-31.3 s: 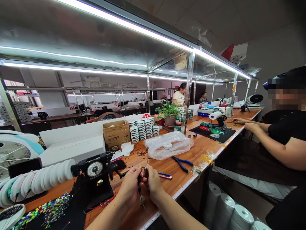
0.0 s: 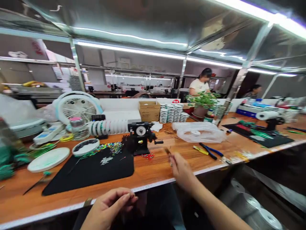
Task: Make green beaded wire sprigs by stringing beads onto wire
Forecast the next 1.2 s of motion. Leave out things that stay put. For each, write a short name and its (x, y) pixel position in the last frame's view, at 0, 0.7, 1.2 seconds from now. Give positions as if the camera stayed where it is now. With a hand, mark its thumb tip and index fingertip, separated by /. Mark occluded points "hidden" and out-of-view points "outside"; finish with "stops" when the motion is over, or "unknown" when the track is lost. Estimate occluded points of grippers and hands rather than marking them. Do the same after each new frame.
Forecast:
small metal thread snips: (169, 153) (131, 201) (136, 198)
thin dark wire sprig: hidden (123, 200) (131, 195)
right hand: (172, 160)/(171, 165) (131, 209)/(133, 225) (142, 192)/(142, 216)

